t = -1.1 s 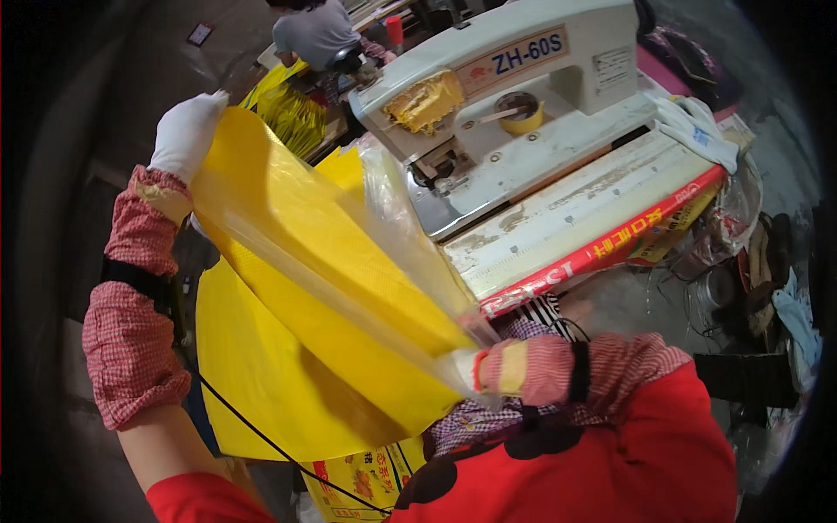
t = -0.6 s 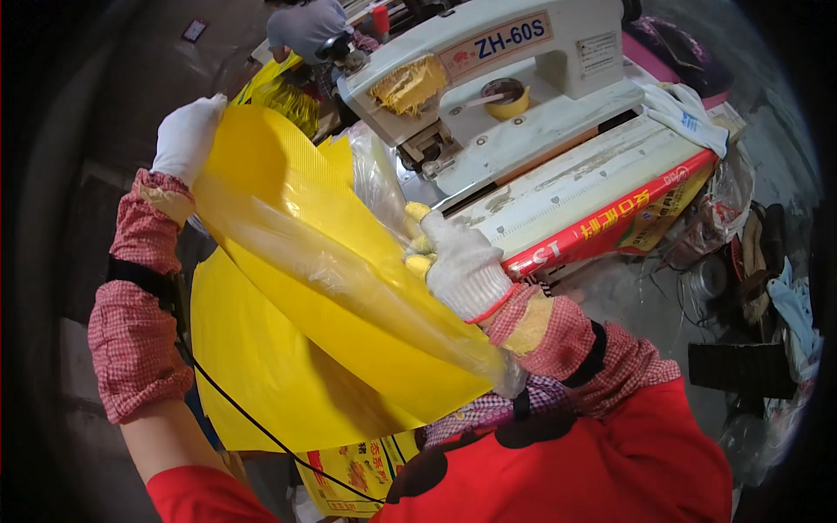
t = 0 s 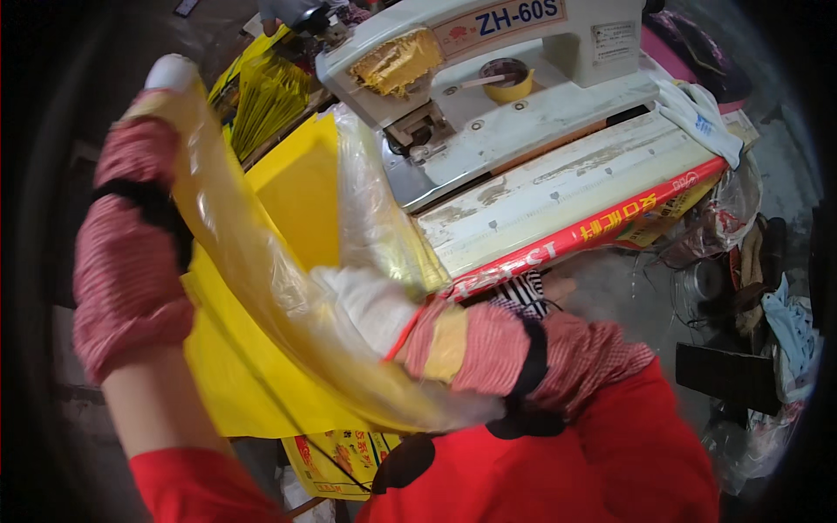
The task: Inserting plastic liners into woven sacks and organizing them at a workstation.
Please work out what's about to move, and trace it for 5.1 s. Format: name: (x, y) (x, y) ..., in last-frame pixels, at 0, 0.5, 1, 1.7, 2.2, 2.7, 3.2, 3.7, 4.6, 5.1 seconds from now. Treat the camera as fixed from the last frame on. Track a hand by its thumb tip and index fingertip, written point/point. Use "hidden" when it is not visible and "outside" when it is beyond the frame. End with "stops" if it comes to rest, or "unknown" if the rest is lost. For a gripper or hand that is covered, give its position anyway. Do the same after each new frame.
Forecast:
yellow woven sack: (262, 307) (412, 297) (407, 301) (344, 262) (353, 198) (349, 271) (332, 261) (344, 297) (343, 281) (336, 271)
clear plastic liner: (281, 281) (436, 273) (427, 264) (368, 193) (407, 164) (395, 169) (352, 286) (411, 327) (407, 339) (356, 259)
left hand: (183, 91)/(182, 95) (364, 152)/(372, 143) (378, 155)/(380, 150) (310, 89)/(310, 78) (496, 282)/(515, 241) (412, 208)/(401, 210) (275, 449)/(257, 429) (436, 489)/(416, 462) (434, 460)/(417, 444) (301, 314)/(272, 272)
right hand: (310, 314)/(313, 298) (537, 360)/(514, 345) (532, 353)/(526, 332) (427, 246)/(427, 231) (418, 182)/(412, 174) (409, 199)/(399, 187) (393, 220)/(394, 206) (397, 254)/(388, 237) (415, 221)/(417, 210) (416, 227)/(418, 213)

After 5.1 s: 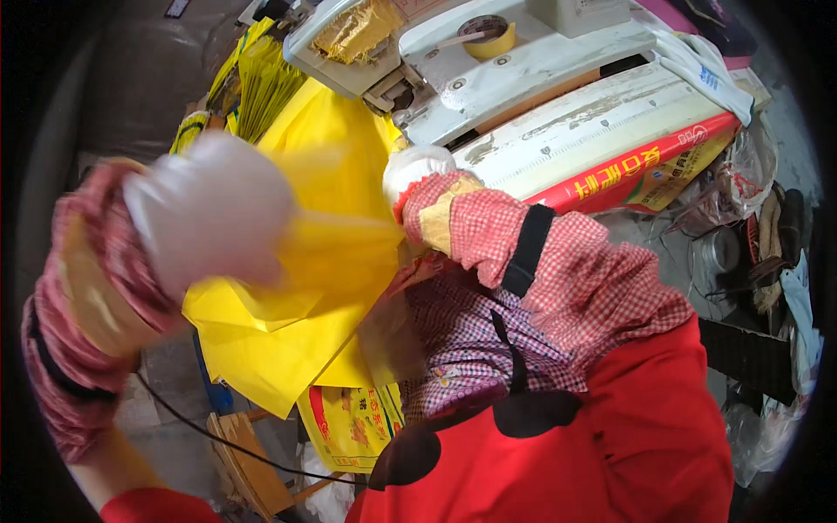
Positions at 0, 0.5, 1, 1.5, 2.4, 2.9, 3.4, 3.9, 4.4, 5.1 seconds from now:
yellow woven sack: (320, 235) (316, 257) (312, 236) (307, 270) (301, 261) (291, 280) (307, 275) (314, 275) (304, 168) (296, 216)
clear plastic liner: (340, 222) (347, 228) (364, 241) (383, 255) (397, 290) (375, 294) (378, 262) (400, 283) (357, 134) (362, 210)
left hand: (271, 277)/(244, 239) (295, 260)/(281, 230) (456, 459)/(445, 440) (410, 426)/(404, 401) (419, 446)/(413, 430) (413, 434)/(402, 402) (410, 419)/(398, 364) (435, 465)/(426, 450) (397, 265)/(377, 247) (450, 384)/(445, 373)
right hand: (410, 189)/(413, 175) (378, 219)/(382, 210) (386, 348)/(376, 337) (448, 194)/(430, 193) (393, 232)/(388, 223) (376, 233)/(361, 219) (416, 196)/(444, 159) (422, 191)/(431, 177) (394, 190)/(393, 181) (387, 307)/(377, 302)

